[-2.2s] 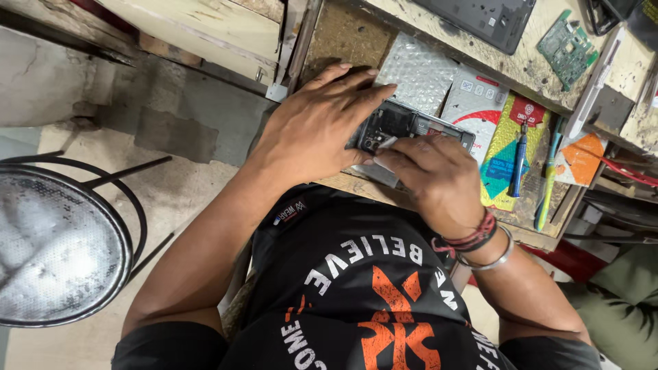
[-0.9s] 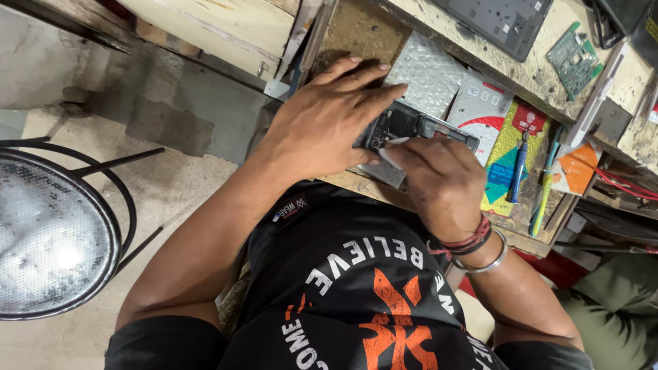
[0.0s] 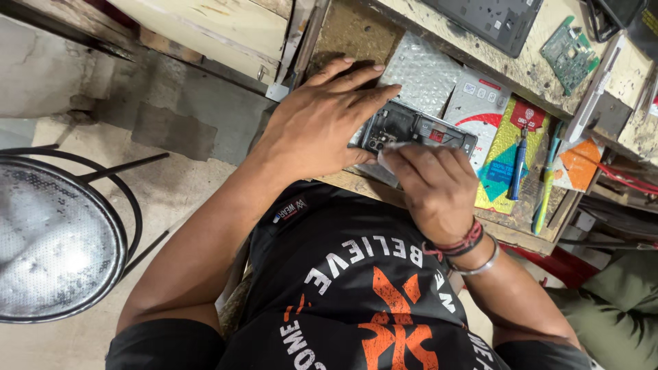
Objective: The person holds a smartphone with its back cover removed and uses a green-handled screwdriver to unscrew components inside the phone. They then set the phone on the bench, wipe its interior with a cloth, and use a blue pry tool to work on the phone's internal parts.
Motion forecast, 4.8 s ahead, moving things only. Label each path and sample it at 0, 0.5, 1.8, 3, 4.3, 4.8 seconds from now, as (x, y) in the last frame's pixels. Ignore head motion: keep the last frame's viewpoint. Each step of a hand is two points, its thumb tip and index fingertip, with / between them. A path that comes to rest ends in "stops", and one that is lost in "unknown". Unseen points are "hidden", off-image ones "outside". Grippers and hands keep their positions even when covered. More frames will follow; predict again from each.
white cleaning cloth: (387, 157) (386, 160) (385, 153) (387, 155) (541, 154) (533, 152)
blue precision screwdriver: (518, 166) (518, 166) (518, 166) (518, 166) (521, 186) (556, 207)
left hand: (371, 164)/(395, 82) (370, 163)/(395, 82) (366, 161)/(396, 85) (362, 162)/(393, 85) (361, 168)/(385, 94) (361, 168)/(384, 95)
right hand: (399, 172)/(391, 153) (398, 169)/(390, 151) (390, 170)/(381, 150) (398, 162)/(386, 151) (521, 180)/(539, 171) (537, 203)/(554, 206)

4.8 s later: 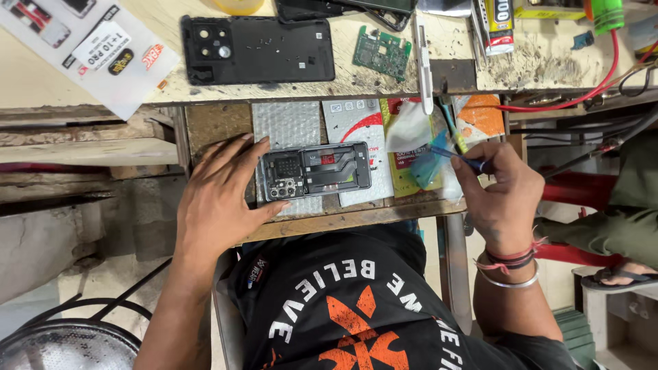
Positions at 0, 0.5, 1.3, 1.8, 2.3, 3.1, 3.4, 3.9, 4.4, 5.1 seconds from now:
blue precision screwdriver: (463, 159) (476, 145) (355, 38) (350, 123) (327, 142) (314, 155) (314, 151) (336, 142) (324, 139) (290, 143)
left hand: (283, 205)/(264, 141) (286, 203)/(265, 135) (287, 203)/(264, 133) (299, 167)/(281, 128) (294, 146)/(284, 138) (288, 150)/(278, 149) (294, 157)/(275, 133) (283, 142)/(273, 126) (291, 149)/(280, 128) (289, 149)/(275, 130)
right hand: (453, 162)/(468, 157) (477, 139)/(495, 134) (366, 29)/(386, 16) (355, 118)/(371, 105) (335, 138)/(345, 124) (323, 148)/(331, 143) (329, 146)/(337, 138) (345, 136)/(363, 112) (336, 130)/(350, 109) (310, 141)/(305, 117)

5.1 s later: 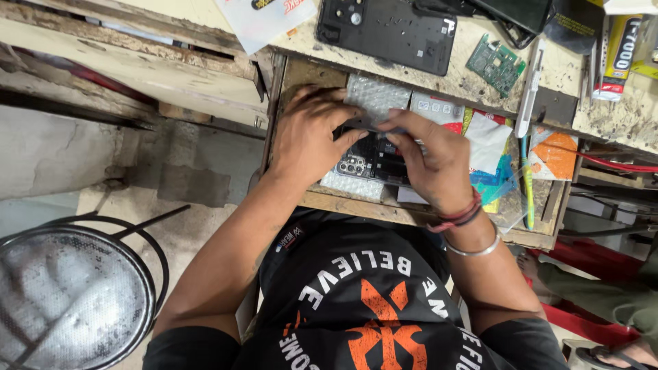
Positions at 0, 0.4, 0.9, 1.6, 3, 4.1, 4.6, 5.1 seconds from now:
blue precision screwdriver: (389, 129) (395, 126) (393, 125) (483, 86) (411, 102) (426, 107) (403, 116) (400, 113)
left hand: (362, 136)/(355, 114) (354, 125)/(355, 111) (353, 122)/(356, 109) (353, 121)/(357, 109) (358, 118)/(355, 106) (351, 114)/(353, 96) (354, 119)/(354, 104) (344, 115)/(354, 103)
right hand: (391, 133)/(400, 109) (389, 131)/(398, 103) (385, 131)/(399, 97) (450, 87)/(519, 70) (391, 110)/(430, 81) (407, 113)/(449, 77) (386, 119)/(418, 85) (382, 115)/(413, 81)

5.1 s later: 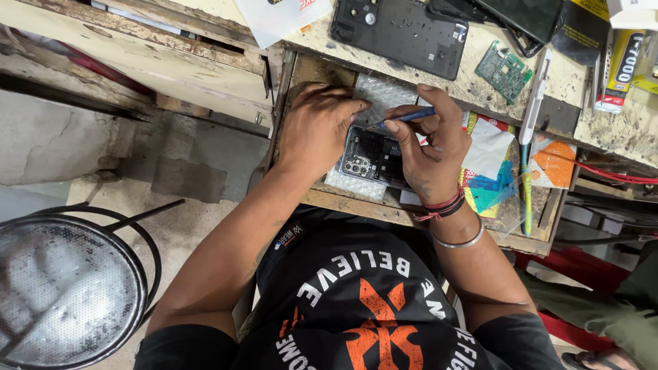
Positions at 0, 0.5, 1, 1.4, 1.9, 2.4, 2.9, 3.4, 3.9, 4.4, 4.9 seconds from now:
blue precision screwdriver: (408, 117) (392, 119) (374, 116) (370, 118) (370, 116) (392, 110) (496, 19) (460, 84) (410, 108) (405, 109) (392, 119)
left hand: (351, 116)/(362, 105) (351, 116)/(362, 104) (347, 120)/(359, 108) (348, 123)/(353, 100) (345, 122)/(350, 98) (349, 122)/(353, 98) (352, 119)/(362, 99) (371, 121)/(365, 96) (365, 119)/(355, 107) (357, 120)/(352, 107) (329, 120)/(328, 112)
right hand: (390, 119)/(423, 87) (379, 125)/(398, 94) (367, 128)/(374, 93) (364, 129)/(369, 93) (361, 128)/(370, 88) (390, 114)/(409, 90) (467, 18)/(522, 4) (437, 85)/(488, 66) (398, 114)/(428, 96) (393, 117)/(418, 92) (378, 130)/(396, 99)

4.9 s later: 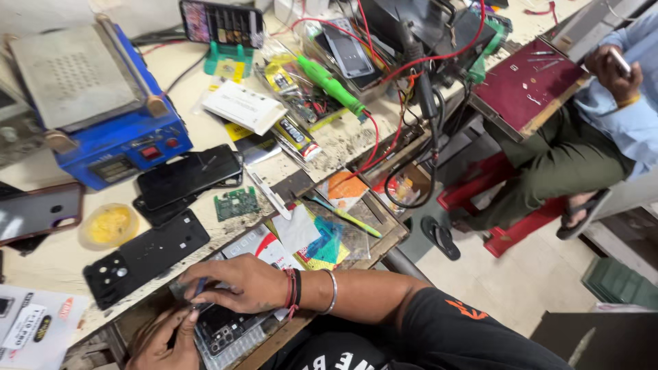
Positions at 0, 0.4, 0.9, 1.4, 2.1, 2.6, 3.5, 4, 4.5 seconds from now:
blue precision screwdriver: (199, 287) (198, 289) (206, 270) (205, 265) (217, 255) (217, 283) (220, 284) (218, 290) (216, 298)
left hand: (192, 313)/(186, 309) (191, 313)/(189, 311) (195, 305)/(185, 302) (200, 296)/(190, 295) (200, 298)/(193, 293) (194, 298)/(193, 295) (190, 301)/(189, 295) (192, 302)/(194, 302) (195, 307)/(195, 305)
right hand: (200, 301)/(186, 277) (199, 304)/(185, 279) (203, 284)/(193, 257) (205, 279)/(197, 250) (212, 269)/(210, 229) (206, 298)/(207, 285) (212, 296)/(206, 287) (218, 299)/(209, 292) (220, 304)/(211, 295)

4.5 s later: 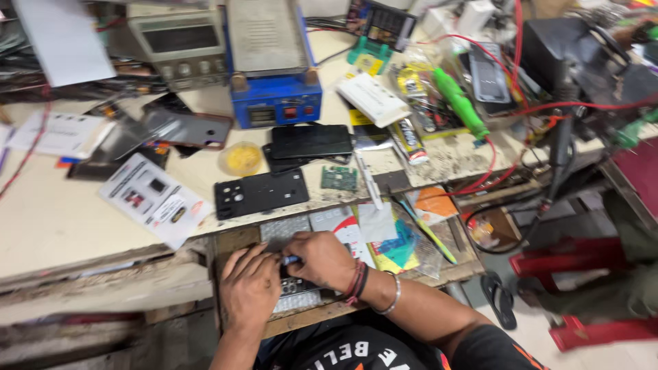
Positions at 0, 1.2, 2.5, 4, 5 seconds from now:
blue precision screwdriver: (290, 260) (293, 243) (311, 224) (298, 236) (272, 261)
left hand: (273, 259)/(274, 258) (271, 255)/(267, 251) (280, 250)/(273, 244) (271, 253)/(269, 239) (278, 252)/(268, 234)
right hand: (292, 267)/(287, 256) (288, 246)/(294, 238) (299, 230)/(305, 229) (289, 240)/(294, 218) (275, 267)/(262, 252)

